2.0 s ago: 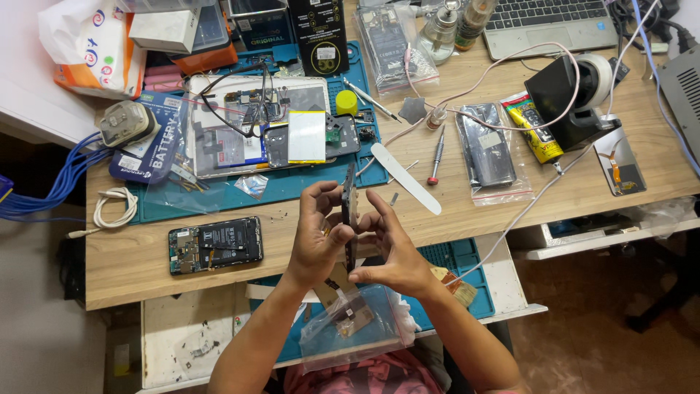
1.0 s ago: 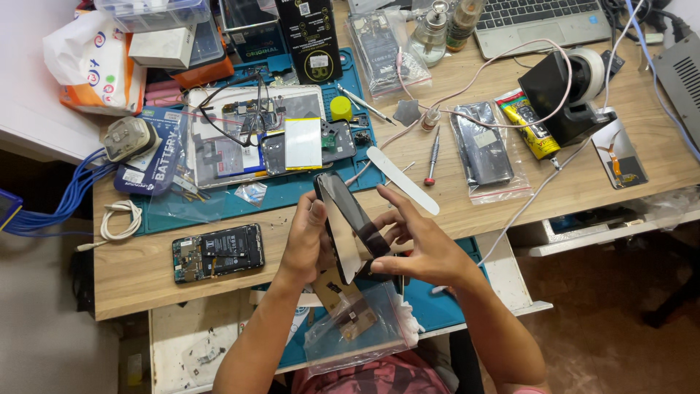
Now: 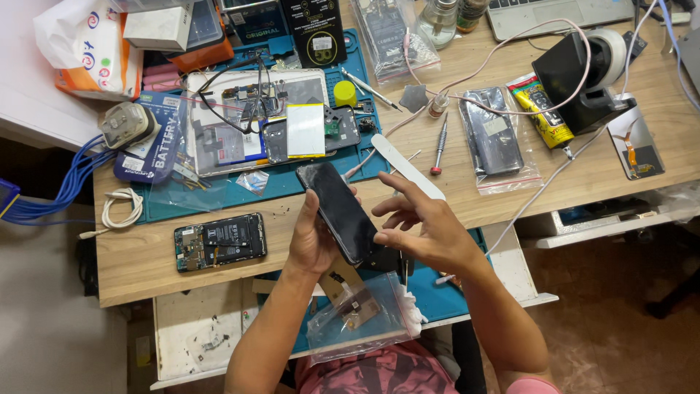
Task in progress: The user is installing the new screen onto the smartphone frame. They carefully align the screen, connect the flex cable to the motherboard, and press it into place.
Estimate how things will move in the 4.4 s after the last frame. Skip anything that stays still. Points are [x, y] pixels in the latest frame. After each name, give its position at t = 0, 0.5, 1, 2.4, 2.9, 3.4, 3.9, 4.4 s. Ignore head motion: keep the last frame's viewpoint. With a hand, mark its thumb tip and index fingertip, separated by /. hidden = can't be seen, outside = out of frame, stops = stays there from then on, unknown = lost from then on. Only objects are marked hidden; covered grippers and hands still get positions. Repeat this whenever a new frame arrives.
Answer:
black smartphone frame: [335, 216] [328, 215] [337, 228] [380, 249] [385, 244] [375, 250] [355, 229] [316, 213]
replacement phone screen: [339, 212] [330, 212] [337, 225] [378, 249] [382, 245] [370, 254] [352, 230] hidden
left hand: [312, 193]/[349, 189] [293, 212]/[330, 190] [291, 245]/[307, 197] [392, 291]/[367, 245] [398, 288]/[373, 226] [400, 291]/[368, 249] [369, 255]/[334, 191] [320, 246]/[310, 188]
right hand: [377, 246]/[381, 184] [368, 286]/[397, 205] [363, 273]/[426, 198] [407, 284]/[387, 179] [402, 292]/[374, 188] [398, 282]/[359, 182] [361, 222]/[355, 153] [346, 278]/[343, 237]

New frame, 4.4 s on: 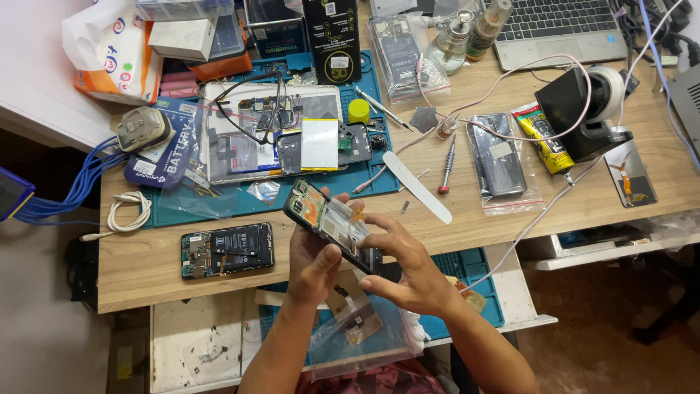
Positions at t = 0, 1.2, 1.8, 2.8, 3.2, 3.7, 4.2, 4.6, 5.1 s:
black smartphone frame: [334, 225] [347, 221] [357, 225] [350, 223] [367, 246] [378, 247] [386, 243] [375, 260] [367, 265]
replacement phone screen: hidden [343, 223] [353, 226] [348, 226] [369, 256] [388, 255] [392, 249] [379, 263] [372, 267]
left hand: [337, 258]/[325, 200] [362, 237]/[336, 205] [363, 236]/[342, 208] [368, 237]/[303, 197] [361, 266]/[363, 258] [376, 291]/[376, 248] [387, 288]/[390, 249] [383, 286]/[385, 248] [376, 284]/[379, 249]
right hand: [362, 291]/[359, 249] [377, 266]/[366, 248] [385, 258]/[372, 247] [390, 254]/[380, 246] [389, 260]/[378, 251] [408, 245]/[407, 216] [410, 236]/[410, 201] [396, 224]/[384, 221] [390, 225]/[376, 218]

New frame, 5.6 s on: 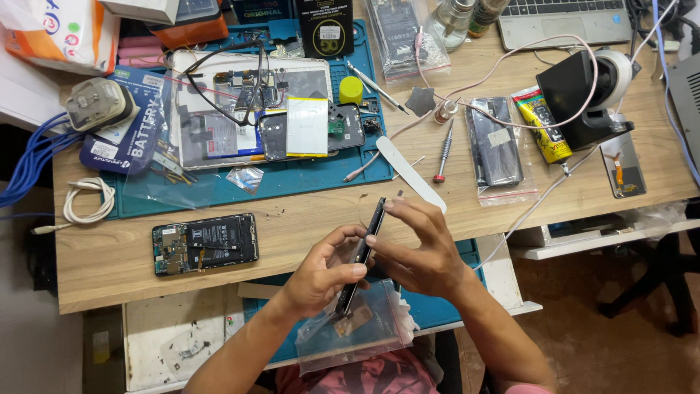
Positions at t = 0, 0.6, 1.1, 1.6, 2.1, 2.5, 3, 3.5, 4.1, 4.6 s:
black smartphone frame: [359, 258] [357, 260] [350, 251] [348, 236] [346, 209] [342, 207] [339, 212] [386, 212] [364, 241] [365, 257]
replacement phone screen: [363, 258] [368, 265] [376, 285] [417, 261] [432, 208] [435, 214] [454, 225] [407, 204] [373, 203] hidden
left hand: [365, 276]/[370, 241] [367, 270]/[374, 241] [356, 261]/[363, 228] [353, 314]/[374, 216] [367, 264]/[366, 182] [359, 259]/[353, 183] [356, 263]/[352, 186] [411, 265]/[372, 187] [338, 218]/[350, 199] [334, 287]/[331, 278]
right hand: [375, 260]/[368, 249] [385, 253]/[387, 258] [394, 261]/[395, 265] [418, 253]/[418, 245] [421, 223]/[422, 191] [389, 258]/[432, 187] [399, 272]/[448, 195] [373, 271]/[384, 194] [396, 237]/[356, 252] [407, 279]/[407, 234]

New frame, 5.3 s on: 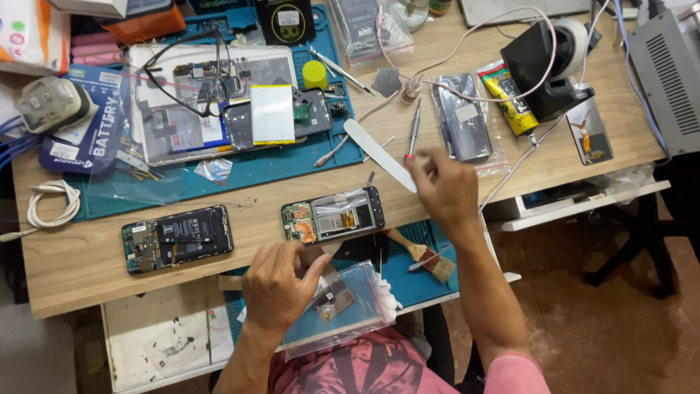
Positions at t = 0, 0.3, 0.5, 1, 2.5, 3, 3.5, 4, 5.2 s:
precision screwdriver with red cap: [415, 131] [420, 129] [428, 154] [395, 186] [378, 174] [376, 174] [379, 172] [382, 171] [395, 166]
left hand: [331, 263]/[303, 269] [338, 247]/[327, 191] [342, 238]/[330, 184] [344, 232]/[325, 179] [344, 232]/[324, 179] [343, 232]/[323, 179] [342, 232]/[322, 179] [345, 233]/[323, 180] [368, 180]/[375, 170]
right hand: [409, 168]/[417, 162] [418, 143]/[430, 119] [432, 170]/[432, 159] [401, 193]/[401, 193] [382, 181]/[363, 166] [379, 188]/[363, 164] [370, 185]/[372, 158] [374, 177]/[372, 152] [395, 174]/[398, 167]

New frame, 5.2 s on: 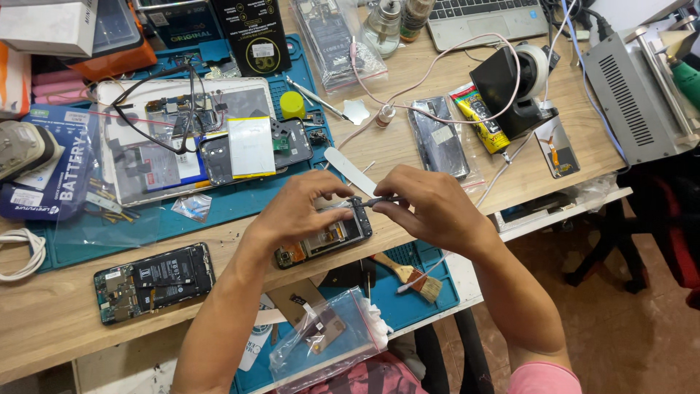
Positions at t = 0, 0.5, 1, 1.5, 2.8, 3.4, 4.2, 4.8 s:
precision screwdriver with red cap: [378, 200] [382, 203] [375, 203] [355, 198] [355, 194] [366, 195] [368, 194] [377, 196]
left hand: [352, 212]/[358, 202] [348, 215]/[355, 216] [346, 214]/[351, 214] [291, 156]/[289, 160] [334, 260]/[342, 197] [333, 258]/[343, 195] [334, 261]/[342, 191] [350, 271]/[344, 188]
right hand: [378, 207]/[382, 200] [383, 205]/[387, 204] [379, 209]/[380, 205] [364, 204]/[360, 184] [368, 204]/[351, 191] [372, 204]/[353, 183] [366, 200]/[370, 179] [379, 208]/[365, 185]

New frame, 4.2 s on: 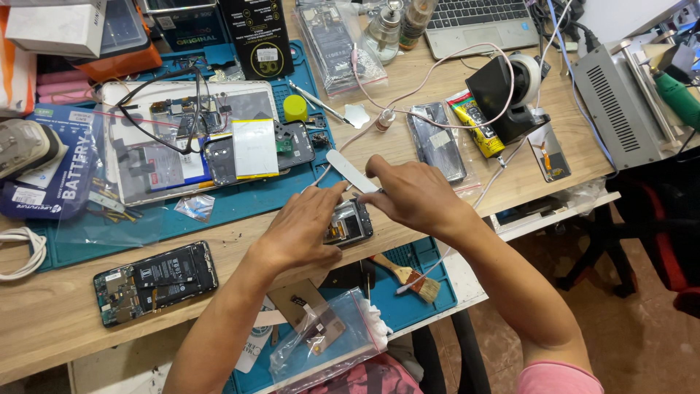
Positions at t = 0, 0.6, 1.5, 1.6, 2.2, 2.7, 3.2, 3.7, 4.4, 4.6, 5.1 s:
precision screwdriver with red cap: [372, 195] [381, 197] [389, 197] [386, 201] [373, 198] [363, 196] [356, 194] stops
left hand: [337, 261]/[346, 193] [355, 270]/[348, 189] [354, 216]/[360, 209] [351, 212]/[358, 211] [348, 231]/[349, 230] [348, 231]/[349, 230] [341, 223]/[343, 220] [308, 170]/[312, 161] [364, 252]/[350, 215] stops
right hand: [370, 201]/[374, 181] [383, 208]/[369, 186] [392, 206]/[388, 200] [393, 207]/[391, 204] [379, 203]/[384, 202] [376, 203]/[378, 201] [371, 200]/[364, 186] [361, 201]/[372, 196] [374, 198]/[360, 182] [372, 194]/[361, 179] [365, 195]/[361, 175]

